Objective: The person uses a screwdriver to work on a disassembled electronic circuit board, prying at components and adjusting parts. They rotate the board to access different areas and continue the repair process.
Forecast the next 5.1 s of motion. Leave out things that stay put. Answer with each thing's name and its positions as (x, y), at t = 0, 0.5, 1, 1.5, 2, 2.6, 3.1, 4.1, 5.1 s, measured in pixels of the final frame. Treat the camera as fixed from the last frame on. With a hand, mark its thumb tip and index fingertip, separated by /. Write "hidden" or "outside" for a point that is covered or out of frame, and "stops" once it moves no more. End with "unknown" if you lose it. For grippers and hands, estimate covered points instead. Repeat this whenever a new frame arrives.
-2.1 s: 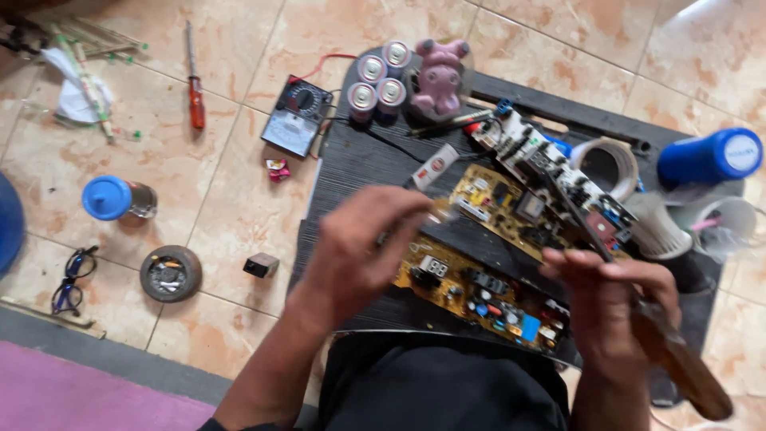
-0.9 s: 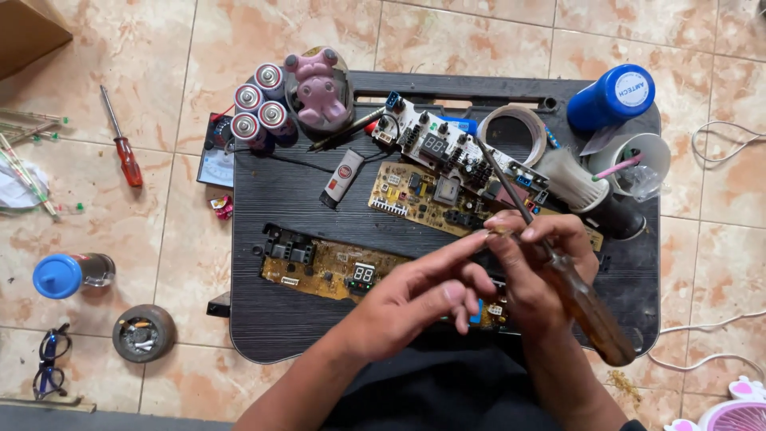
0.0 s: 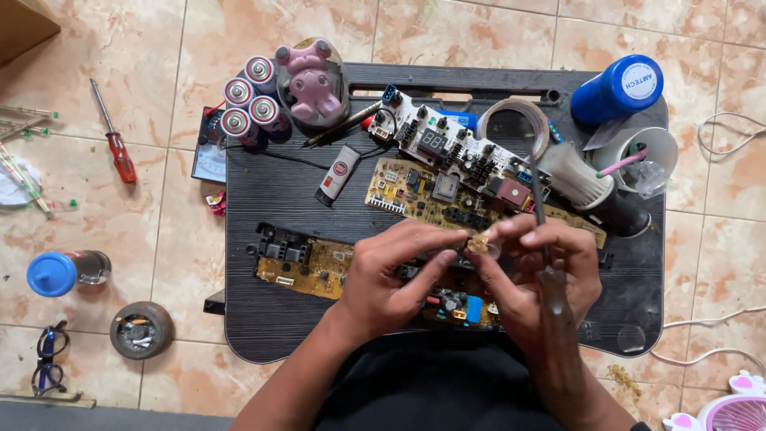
large screwdriver with amber handle: (551, 273) (508, 282) (469, 276) (403, 255) (337, 222) (316, 217) (407, 246) (457, 265) (531, 283)
small yellowish component scrap: (478, 244) (453, 240) (411, 228) (392, 224) (338, 195) (337, 202) stops
left hand: (451, 252)/(466, 236) (442, 251)/(452, 221) (384, 239)/(370, 215) (341, 258)/(320, 210) (276, 230)/(249, 191) (276, 231)/(234, 190) (323, 260)/(296, 215) (317, 201)/(306, 166) (331, 205)/(333, 154)
right hand: (474, 253)/(525, 244) (446, 260)/(481, 268) (414, 263)/(439, 266) (365, 242)/(379, 247) (302, 204)/(313, 213) (292, 209)/(298, 215) (363, 246)/(388, 237) (415, 262)/(438, 263) (487, 281)/(516, 281)

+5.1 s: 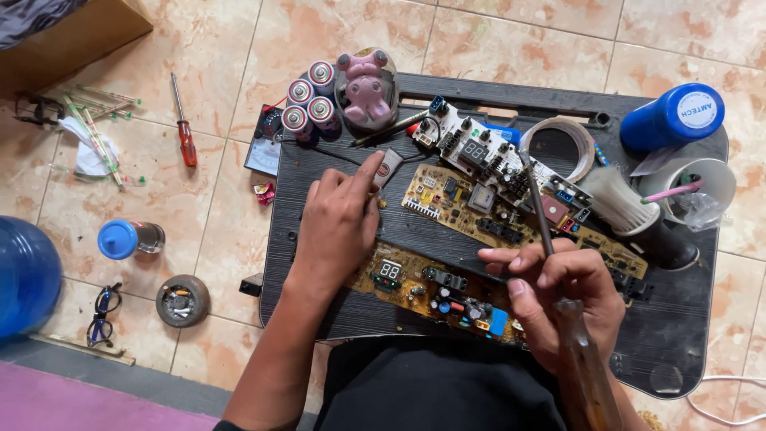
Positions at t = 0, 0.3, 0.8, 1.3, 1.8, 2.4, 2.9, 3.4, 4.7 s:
large screwdriver with amber handle: (560, 291) (539, 288) (430, 293) (420, 292) (477, 259) (611, 266) (561, 336) (557, 338) (542, 307)
long brown circuit board in black housing: (409, 283) (409, 283) (413, 279) (414, 278) (434, 222) (403, 177) (404, 223) (414, 258) (393, 262)
left hand: (372, 200)/(380, 152) (370, 206)/(374, 162) (291, 237)/(271, 205) (275, 231)/(258, 196) (320, 217)/(414, 160) (303, 133)/(425, 113) (302, 216)/(401, 178) (323, 278)/(370, 220) (361, 181)/(427, 193)
right hand: (516, 285)/(545, 287) (490, 285)/(517, 281) (403, 322)/(420, 294) (391, 317)/(415, 285) (421, 288)/(465, 256) (605, 268)/(587, 224) (523, 317)/(531, 292) (518, 316)/(526, 299) (539, 305)/(521, 288)

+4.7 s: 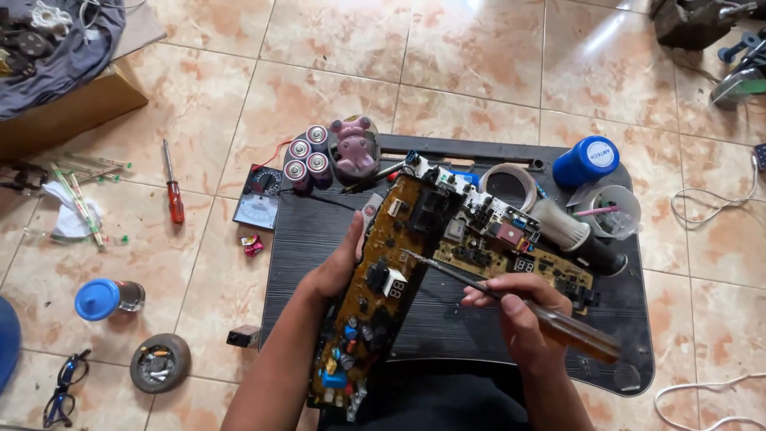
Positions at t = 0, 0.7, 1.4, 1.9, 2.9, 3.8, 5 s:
large screwdriver with amber handle: (509, 299) (513, 301) (492, 308) (496, 295) (488, 304) (509, 305) (486, 306)
long brown circuit board in black housing: (381, 293) (386, 291) (383, 286) (382, 278) (377, 281) (384, 286) (382, 288)
left hand: (358, 215)/(409, 226) (369, 221)/(394, 221) (373, 229)/(390, 238) (366, 227)/(389, 216) (361, 227)/(381, 213) (369, 227)/(383, 218) (365, 228)/(376, 225)
right hand: (506, 298)/(491, 287) (498, 301)/(489, 288) (465, 294)/(476, 288) (467, 286)/(478, 286) (459, 291)/(471, 298) (474, 294)/(487, 296) (459, 294)/(470, 301)

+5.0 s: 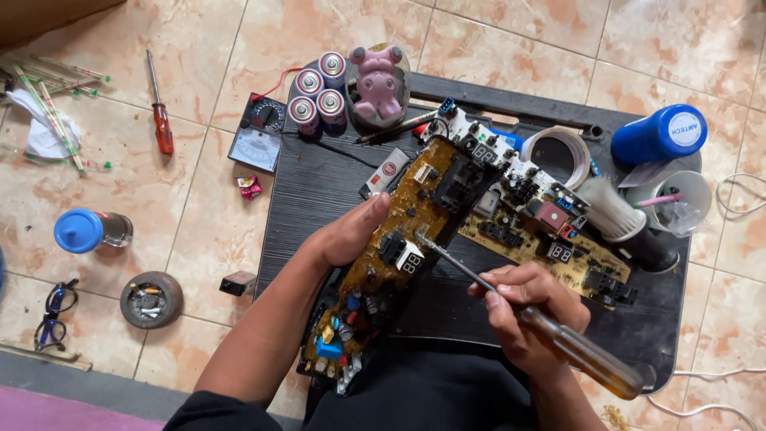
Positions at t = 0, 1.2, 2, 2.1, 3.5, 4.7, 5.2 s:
large screwdriver with amber handle: (523, 311) (538, 301) (534, 296) (536, 294) (544, 280) (536, 306) (520, 310)
left hand: (382, 195)/(391, 186) (388, 200)/(391, 197) (392, 202)/(381, 219) (387, 198)/(391, 199) (394, 201)/(385, 216) (393, 206)/(385, 226) (389, 199)/(392, 191)
right hand: (490, 292)/(504, 303) (502, 284)/(517, 292) (498, 285)/(510, 287) (504, 284)/(517, 283) (513, 272)/(514, 267) (496, 291)/(501, 288) (487, 299)/(488, 295)

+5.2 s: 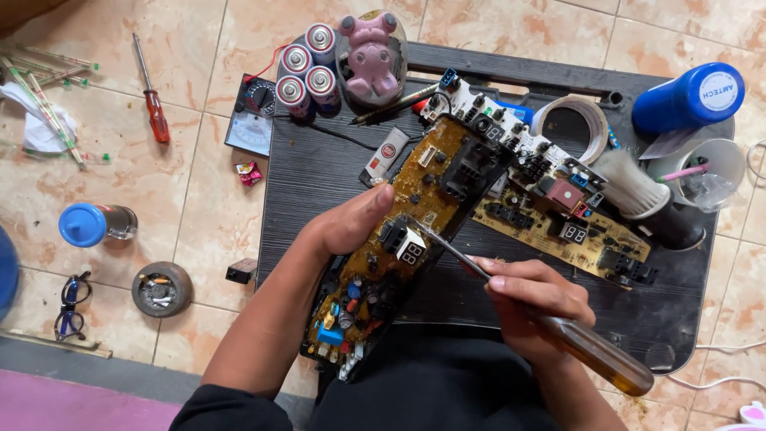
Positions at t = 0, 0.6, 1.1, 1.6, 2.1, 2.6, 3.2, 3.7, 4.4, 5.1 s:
large screwdriver with amber handle: (527, 303) (531, 291) (526, 291) (537, 307) (524, 312) (525, 302) (525, 300) (514, 306) (524, 285) (523, 291)
left hand: (385, 187)/(392, 175) (390, 187)/(397, 186) (394, 186)/(405, 179) (390, 181)/(406, 175) (390, 182)/(401, 175) (388, 177)/(397, 173) (389, 178)/(398, 172) (390, 182)/(399, 175) (383, 183)/(412, 186) (390, 179)/(406, 174)
right hand: (491, 291)/(493, 287) (498, 277)/(503, 273) (496, 278)/(503, 275) (508, 294)/(510, 287) (493, 295)/(495, 293) (498, 293)/(498, 291) (498, 291)/(496, 293) (486, 291)/(489, 290) (496, 278)/(503, 275) (494, 279)/(500, 280)

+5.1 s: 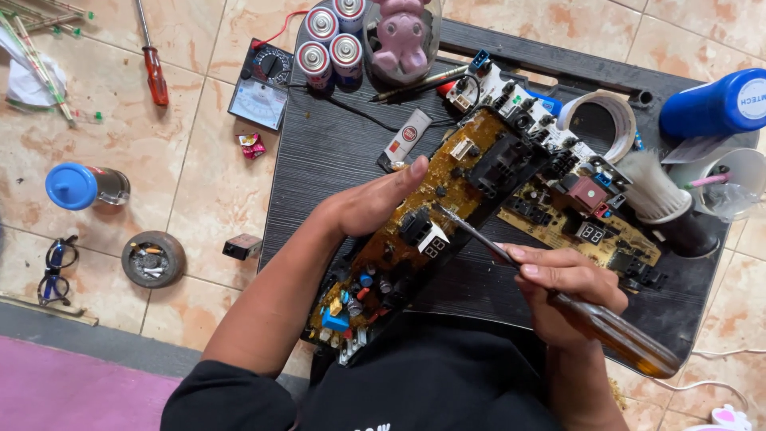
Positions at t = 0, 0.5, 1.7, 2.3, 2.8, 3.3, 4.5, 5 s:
large screwdriver with amber handle: (551, 291) (552, 273) (563, 285) (560, 255) (664, 278) (686, 288) (502, 82) (552, 95)
long brown circuit board in black housing: (415, 239) (415, 241) (417, 243) (417, 244) (359, 202) (438, 169) (465, 186) (375, 134)
left hand: (418, 163)/(426, 160) (415, 157)/(436, 166) (413, 151)/(429, 152) (415, 154)/(429, 152) (271, 104)/(407, 118) (303, 118)/(369, 74) (303, 89)/(361, 32) (203, 107)/(250, 21)
right hand: (521, 276)/(526, 278) (528, 267)/(534, 261) (525, 272)/(533, 266) (522, 248)/(527, 242) (650, 271)/(659, 259) (668, 289)/(681, 272) (525, 244)/(537, 228) (517, 223)/(527, 215)

